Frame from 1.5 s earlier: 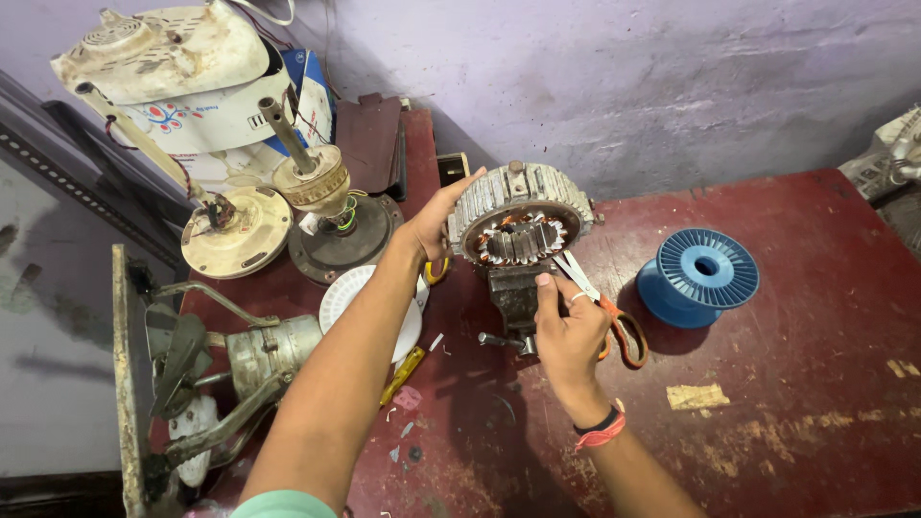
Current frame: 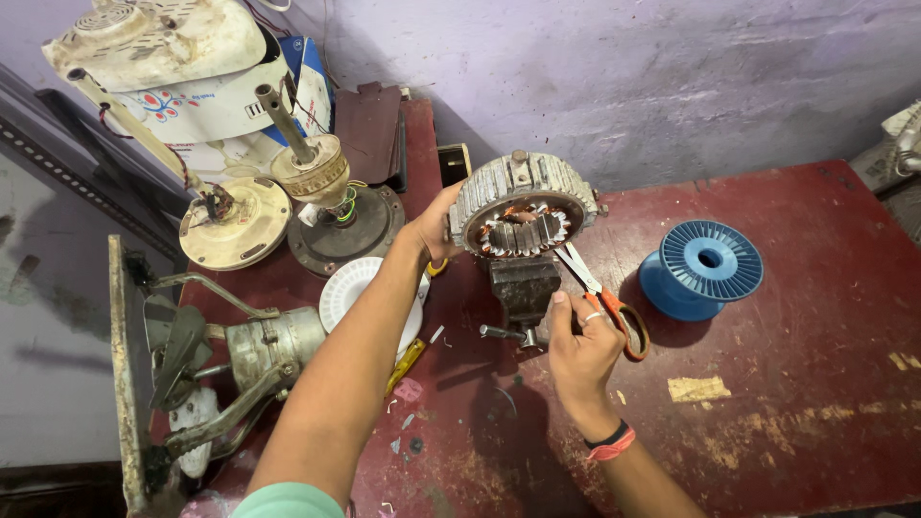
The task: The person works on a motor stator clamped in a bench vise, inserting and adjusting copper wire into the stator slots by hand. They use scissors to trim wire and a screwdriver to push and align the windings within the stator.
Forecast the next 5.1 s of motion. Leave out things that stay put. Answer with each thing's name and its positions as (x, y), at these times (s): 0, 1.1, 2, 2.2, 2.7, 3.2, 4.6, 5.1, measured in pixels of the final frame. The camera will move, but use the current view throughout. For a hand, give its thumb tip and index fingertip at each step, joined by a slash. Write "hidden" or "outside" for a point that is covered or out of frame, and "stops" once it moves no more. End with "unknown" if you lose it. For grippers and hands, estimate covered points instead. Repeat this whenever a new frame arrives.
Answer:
left hand: (472, 180)/(508, 196) (465, 182)/(504, 198) (465, 181)/(505, 195) (464, 181)/(501, 194) (488, 266)/(490, 220) (524, 261)/(511, 219) (530, 264)/(515, 218) (530, 266)/(512, 218)
right hand: (561, 295)/(559, 295) (572, 314)/(562, 319) (575, 338)/(564, 337) (573, 316)/(585, 297) (532, 247)/(532, 201) (533, 260)/(530, 218) (612, 491)/(615, 494) unknown

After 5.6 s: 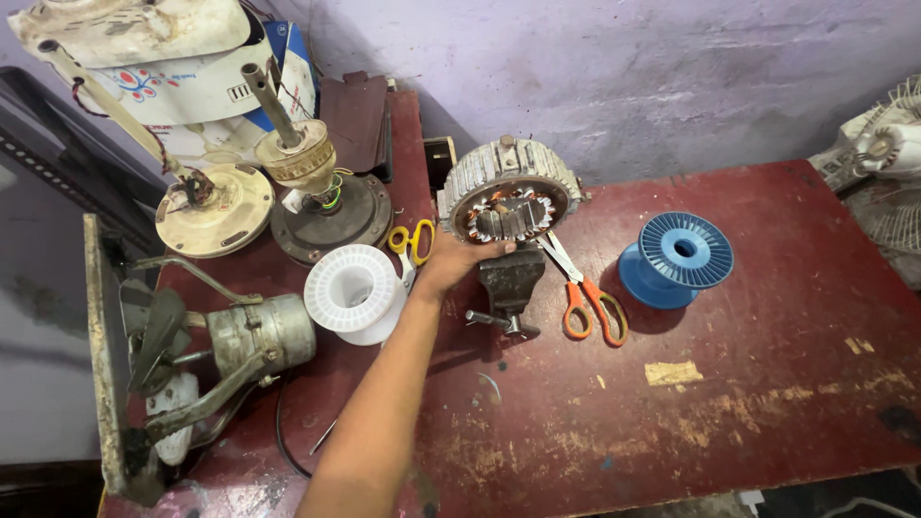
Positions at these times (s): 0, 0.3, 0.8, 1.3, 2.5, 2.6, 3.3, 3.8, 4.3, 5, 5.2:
thin copper wire strand: hidden hidden (526, 244) (552, 309) (557, 308) (554, 291) (526, 229) (515, 210) (493, 198) (525, 224) (523, 223)
left hand: (512, 250)/(496, 198) (513, 249)/(496, 195) (511, 250)/(496, 205) (512, 254)/(495, 206) (543, 288)/(542, 272) (537, 284)/(536, 269) (504, 248)/(494, 258) (422, 233)/(425, 238) (452, 146)/(489, 180) (436, 161)/(479, 189) (438, 163)/(483, 186)
right hand: (643, 499)/(648, 496) (645, 469)/(652, 464) (529, 250)/(538, 243) (565, 325)/(567, 319) (576, 333)/(580, 324) (573, 308)/(577, 300) (534, 239)/(541, 229) (522, 217)/(528, 216) (511, 207)/(513, 199) (525, 241)/(526, 239) (525, 236)/(525, 241)

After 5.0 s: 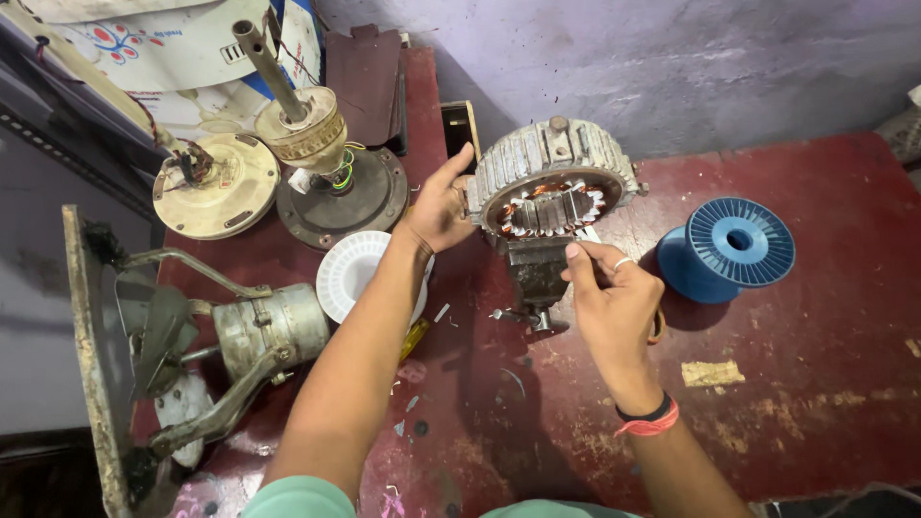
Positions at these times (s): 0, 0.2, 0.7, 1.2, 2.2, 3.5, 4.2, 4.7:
thin copper wire strand: (571, 227) (568, 226) (566, 227) (566, 227) (581, 218) (584, 246) (578, 229) (574, 228)
left hand: (465, 146)/(514, 181) (468, 149)/(518, 177) (470, 155)/(511, 167) (470, 165)/(501, 172) (547, 239)/(503, 202) (596, 270)/(606, 280) (571, 276)/(559, 252) (563, 267)/(562, 251)
right hand: (572, 249)/(571, 245) (571, 243)/(569, 246) (569, 243)/(567, 251) (572, 246)/(596, 233) (594, 236)/(606, 154) (570, 234)/(561, 201) stops

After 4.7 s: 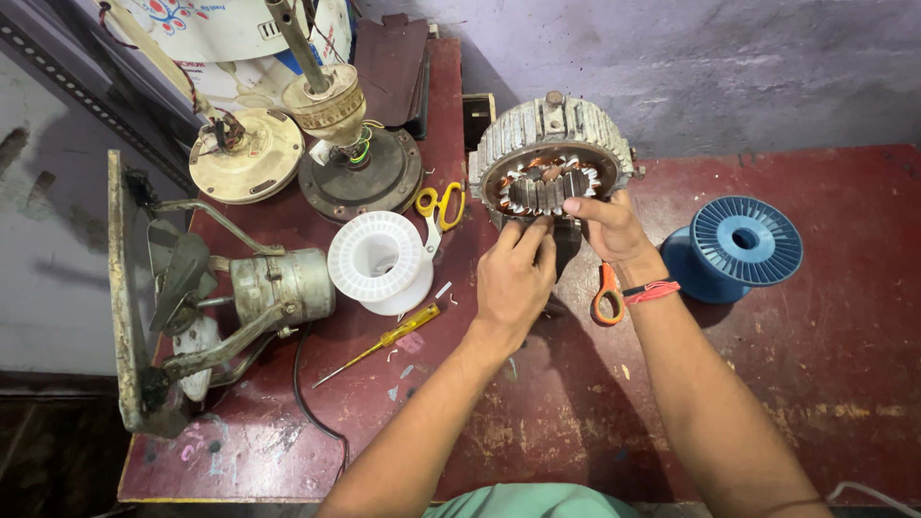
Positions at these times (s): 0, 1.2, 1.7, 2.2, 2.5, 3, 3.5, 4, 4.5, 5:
thin copper wire strand: (564, 199) (557, 208) (552, 210) (552, 211) (551, 213) (583, 242) (588, 256) (580, 276) (575, 251) (569, 225)
left hand: (549, 233)/(549, 217) (545, 237)/(544, 220) (540, 217)/(541, 225) (542, 220)/(544, 223) (540, 219)/(540, 223) (603, 257)/(581, 257) (601, 289)/(594, 297) (585, 360)/(575, 364) (573, 327)/(546, 322) (582, 246)/(574, 257)
right hand: (569, 206)/(560, 172) (558, 222)/(559, 177) (558, 222)/(560, 170) (554, 219)/(557, 177) (555, 221)/(560, 179) (569, 215)/(565, 173) (557, 216)/(563, 173) (557, 223)/(561, 173) (559, 225)/(565, 174) (567, 219)/(565, 173)

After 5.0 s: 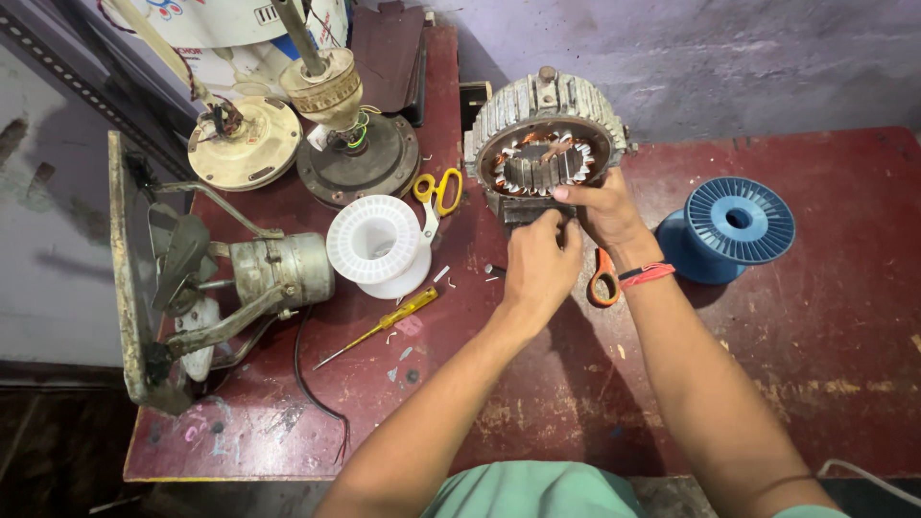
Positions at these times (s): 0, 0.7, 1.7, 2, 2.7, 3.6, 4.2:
orange-handled scissors: (603, 266) (603, 266) (603, 266) (603, 266) (603, 266) (580, 280) (644, 221)
thin copper wire strand: (561, 201) hidden (564, 170) (561, 169) hidden hidden hidden
left hand: (573, 221)/(566, 233) (505, 206)/(438, 132) (533, 201)/(526, 157) stops
right hand: (559, 195)/(557, 151) (556, 194)/(558, 148) (554, 197)/(558, 152) (554, 199)/(556, 153) (611, 230)/(621, 222) (602, 272)/(575, 251) (645, 254)/(633, 250)

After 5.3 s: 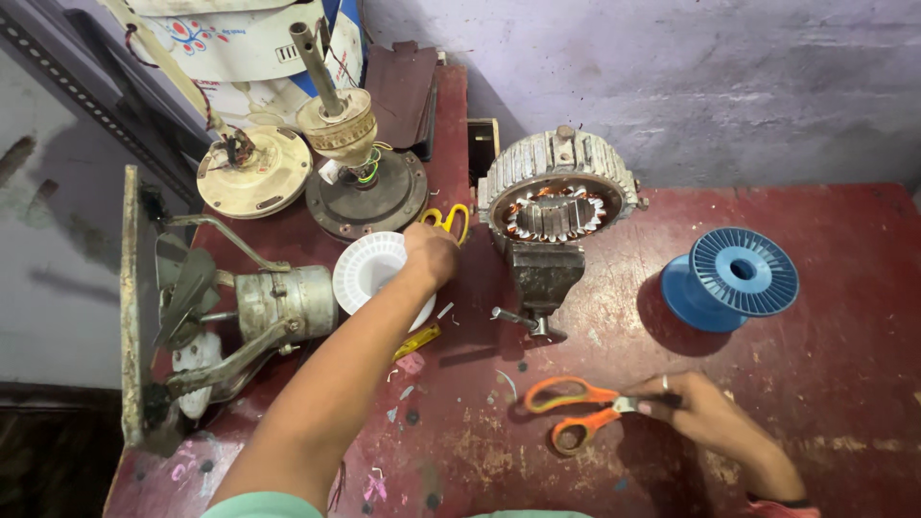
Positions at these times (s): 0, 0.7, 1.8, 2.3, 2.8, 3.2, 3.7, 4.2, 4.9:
orange-handled scissors: (616, 407) (624, 364) (656, 330) (668, 346) stops
yellow-handled scissors: (442, 239) (442, 239) (446, 226) (441, 228) (447, 249) (456, 270) (458, 280) stops
yellow screwdriver: (403, 350) (403, 350) (403, 350) (403, 350) (403, 350) (398, 399) (607, 369) (822, 233) (605, 80)
white plastic spool: (380, 278) (377, 310) (371, 321) stops
left hand: (442, 257)/(442, 253) (481, 302)/(468, 296) (457, 231)/(437, 212) (457, 231)/(446, 225) (460, 248)/(456, 242) (464, 262)/(454, 259) (455, 213)/(449, 214) (479, 187)/(510, 171) (541, 252)/(537, 216)
right hand: (637, 408)/(625, 393) (643, 387)/(646, 377) (646, 322)/(653, 314) (623, 329)/(624, 320) (564, 356)/(567, 346) (430, 411)/(415, 384) (605, 351)/(600, 342) (906, 207)/(878, 201) (602, 81)/(599, 76)

